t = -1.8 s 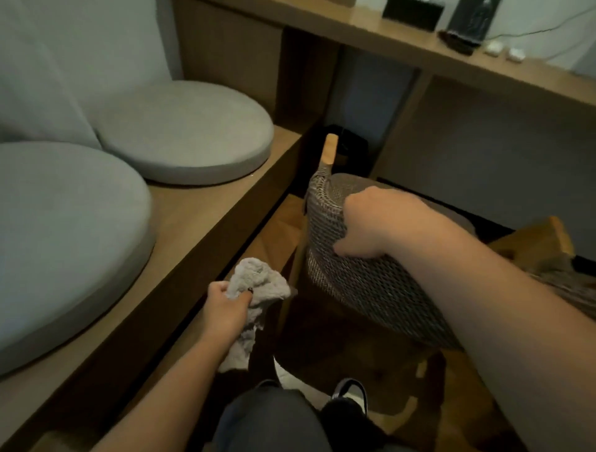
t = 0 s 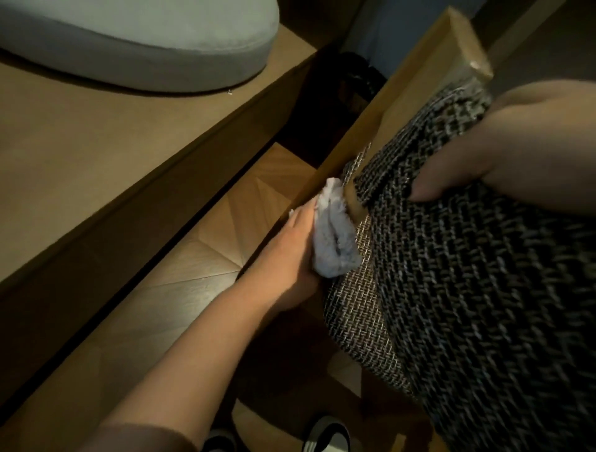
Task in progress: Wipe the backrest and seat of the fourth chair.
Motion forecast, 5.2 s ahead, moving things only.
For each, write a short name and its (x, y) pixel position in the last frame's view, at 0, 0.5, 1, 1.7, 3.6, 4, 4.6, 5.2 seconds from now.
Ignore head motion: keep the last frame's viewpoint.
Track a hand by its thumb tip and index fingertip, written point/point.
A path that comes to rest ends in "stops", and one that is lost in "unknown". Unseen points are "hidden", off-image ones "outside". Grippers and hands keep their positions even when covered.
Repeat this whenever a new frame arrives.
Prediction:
light grey textured rag: hidden (258, 321) (268, 217) (328, 108) (291, 182) (312, 177) outside outside

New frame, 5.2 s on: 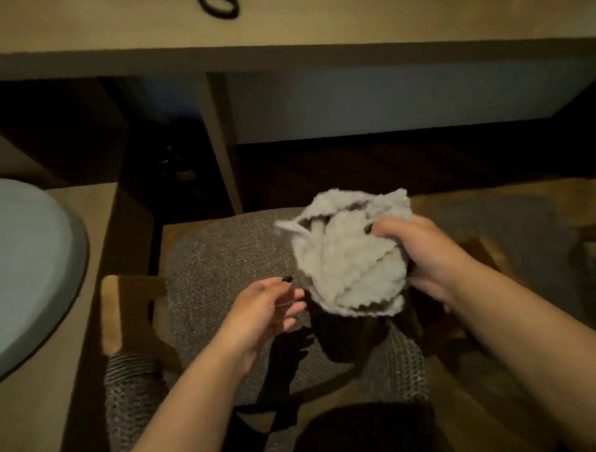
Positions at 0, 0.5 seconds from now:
light grey textured rag: (350, 253) (409, 236)
left hand: (288, 282)/(292, 279) (343, 285)/(345, 280)
right hand: (363, 234)/(356, 221) (432, 215)/(428, 186)

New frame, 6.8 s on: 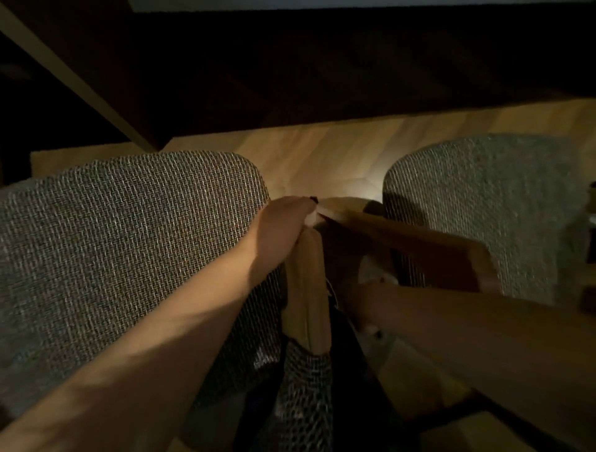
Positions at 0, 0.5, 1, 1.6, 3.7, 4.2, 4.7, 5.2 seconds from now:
light grey textured rag: hidden hidden (421, 394) hidden outside (536, 183) outside (493, 184)
left hand: (314, 205)/(317, 201) (316, 218)/(331, 222) (448, 282)/(439, 242) unknown

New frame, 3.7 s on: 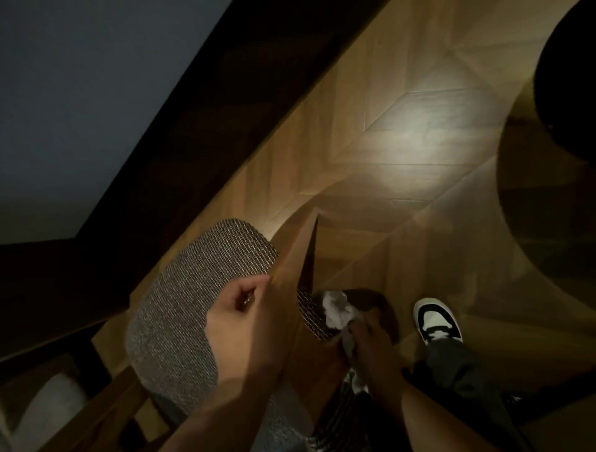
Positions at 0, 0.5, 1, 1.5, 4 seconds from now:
light grey textured rag: (342, 317) (291, 230) (291, 247) (298, 221) (363, 338)
left hand: (267, 285)/(275, 275) (272, 285)/(272, 272) (280, 270)/(285, 257) (276, 213)/(272, 191) (284, 212)/(279, 211)
right hand: (354, 324)/(348, 322) (295, 233)/(292, 228) (288, 256)/(281, 245) (301, 219)/(298, 217) (364, 317)/(359, 317)

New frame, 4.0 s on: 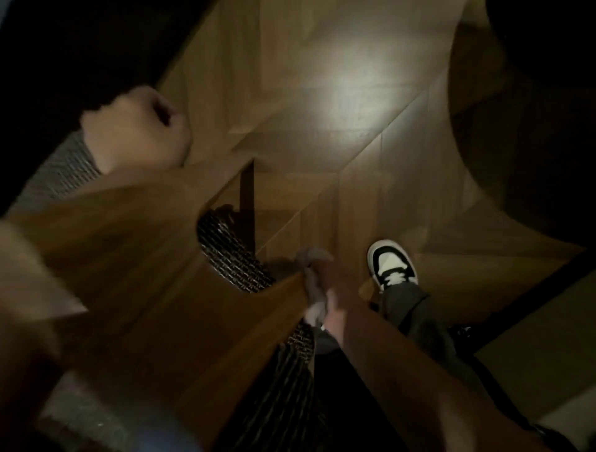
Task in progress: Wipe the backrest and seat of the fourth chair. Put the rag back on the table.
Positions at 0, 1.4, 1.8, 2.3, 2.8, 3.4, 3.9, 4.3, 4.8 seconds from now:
light grey textured rag: (315, 287) outside hidden hidden hidden hidden hidden hidden hidden
left hand: (177, 106)/(174, 111) outside/(150, 443) unknown
right hand: (313, 261)/(308, 264) outside unknown

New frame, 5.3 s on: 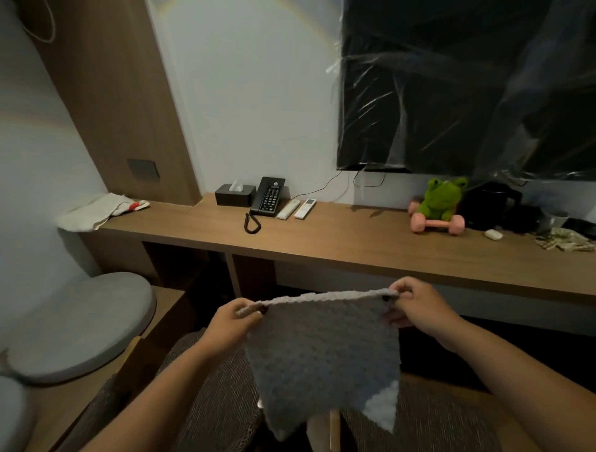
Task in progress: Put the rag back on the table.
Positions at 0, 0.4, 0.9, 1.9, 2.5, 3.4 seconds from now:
light grey textured rag: (324, 356) (348, 279) (352, 337) (275, 208) (319, 237) (344, 250)
left hand: (261, 315)/(264, 317) (280, 227)/(287, 229) (303, 331)/(315, 323) (232, 181)/(231, 183) (285, 219)/(283, 224) (336, 242)/(332, 232)
right hand: (389, 300)/(388, 299) (429, 228)/(432, 219) (401, 308)/(396, 314) (333, 185)/(336, 190) (360, 226)/(358, 226) (353, 245)/(359, 238)

